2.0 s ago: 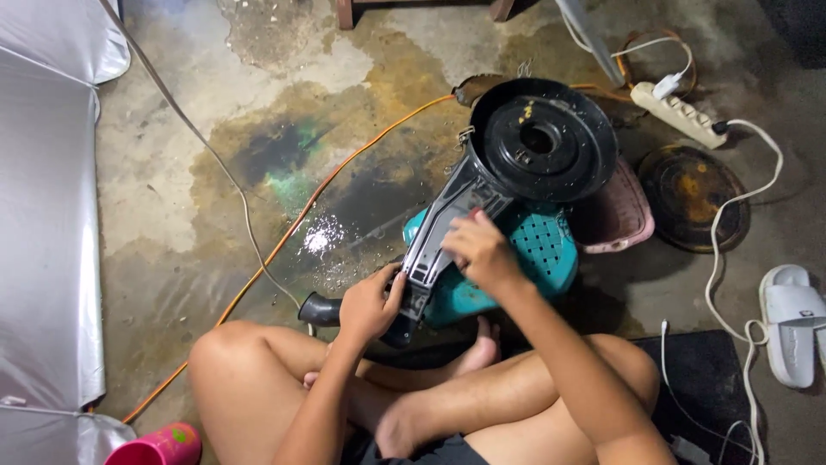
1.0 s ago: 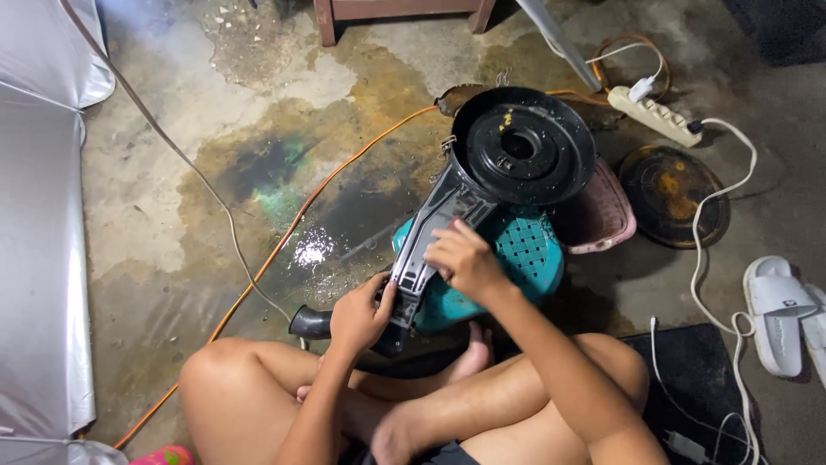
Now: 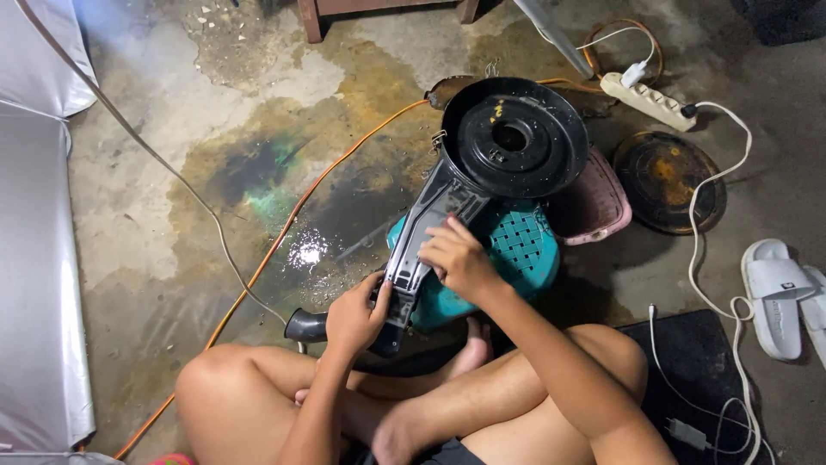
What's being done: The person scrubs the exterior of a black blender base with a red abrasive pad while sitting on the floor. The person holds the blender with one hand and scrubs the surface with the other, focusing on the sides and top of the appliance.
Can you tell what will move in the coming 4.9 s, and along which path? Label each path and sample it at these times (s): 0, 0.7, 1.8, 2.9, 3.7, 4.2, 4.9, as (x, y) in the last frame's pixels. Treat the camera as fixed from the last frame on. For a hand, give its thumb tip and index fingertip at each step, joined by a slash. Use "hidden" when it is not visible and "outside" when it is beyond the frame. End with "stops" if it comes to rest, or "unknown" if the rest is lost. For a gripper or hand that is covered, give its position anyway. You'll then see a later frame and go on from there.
red abrasive pad: (447, 225) (450, 226) (445, 232) (454, 218) (472, 205) (445, 230) (448, 226)
right hand: (422, 256)/(420, 259) (425, 257)/(421, 259) (422, 261)/(419, 264) (428, 246)/(424, 255) (447, 233)/(443, 236) (418, 262)/(418, 268) (423, 257)/(420, 262)

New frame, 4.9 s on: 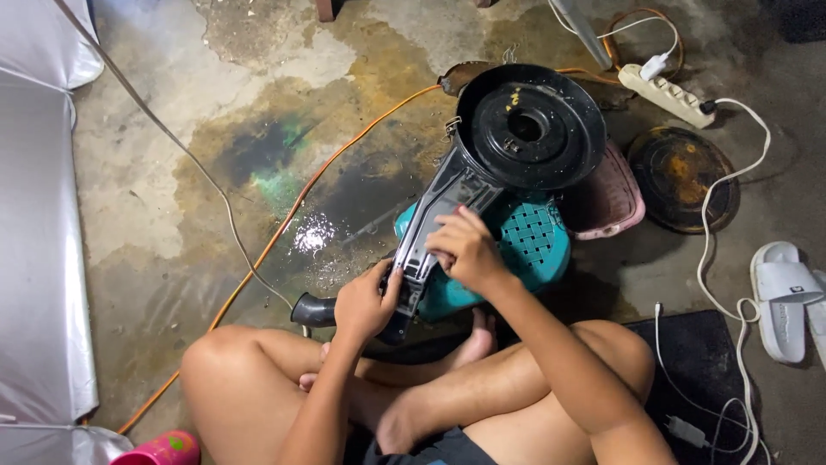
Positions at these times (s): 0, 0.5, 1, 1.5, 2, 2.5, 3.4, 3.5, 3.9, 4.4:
red abrasive pad: (457, 214) (484, 191) (458, 218) (456, 219) (445, 243) (453, 233) (450, 247) (454, 239) (449, 248) (457, 233)
left hand: (398, 273)/(391, 264) (399, 277)/(392, 267) (399, 277)/(394, 267) (398, 280)/(388, 262) (400, 283)/(389, 263) stops
right hand: (431, 246)/(428, 251) (454, 222)/(451, 223) (432, 256)/(426, 257) (431, 260)/(428, 258) (420, 287)/(422, 282) (425, 267)/(432, 272) (437, 295)/(420, 284) (440, 284)/(426, 274) (451, 294)/(421, 282) (459, 273)/(428, 259)

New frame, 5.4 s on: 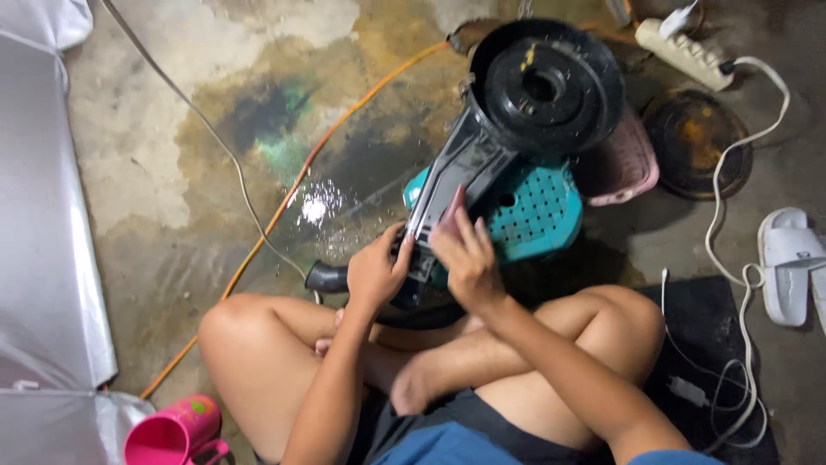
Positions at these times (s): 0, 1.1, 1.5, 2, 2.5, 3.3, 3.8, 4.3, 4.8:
right hand: (452, 246)/(427, 237) (459, 238)/(436, 219) (449, 253)/(427, 236) (462, 239)/(436, 214) (446, 267)/(428, 237) (444, 242)/(430, 229) (451, 253)/(424, 242) (446, 234)/(428, 225) (443, 241)/(428, 241)

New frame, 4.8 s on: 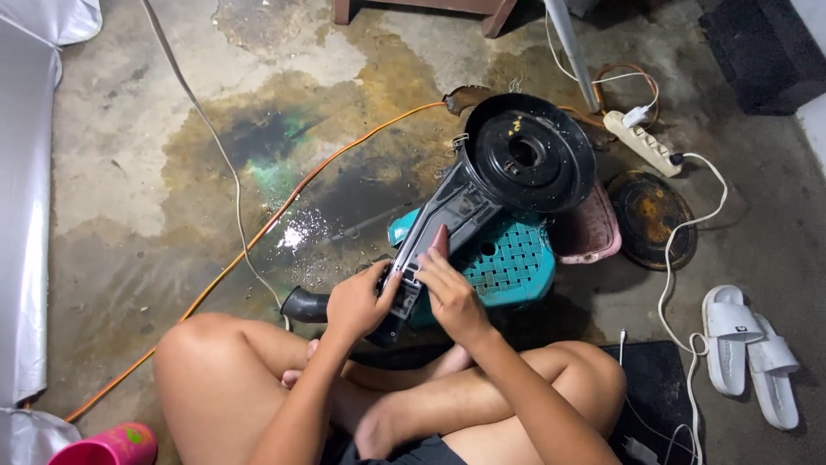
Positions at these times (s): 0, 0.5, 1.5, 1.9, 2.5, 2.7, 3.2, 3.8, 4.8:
red abrasive pad: (439, 243) (444, 232) (457, 224) (504, 212) (616, 246) (617, 242) (619, 231) (623, 215) (470, 188)
right hand: (427, 277)/(412, 274) (429, 266)/(421, 264) (437, 257)/(427, 252) (493, 235)/(483, 239) (621, 240)/(618, 240) (592, 242)/(594, 239) (556, 241)/(557, 237) (621, 214)/(636, 210) (443, 222)/(462, 190)

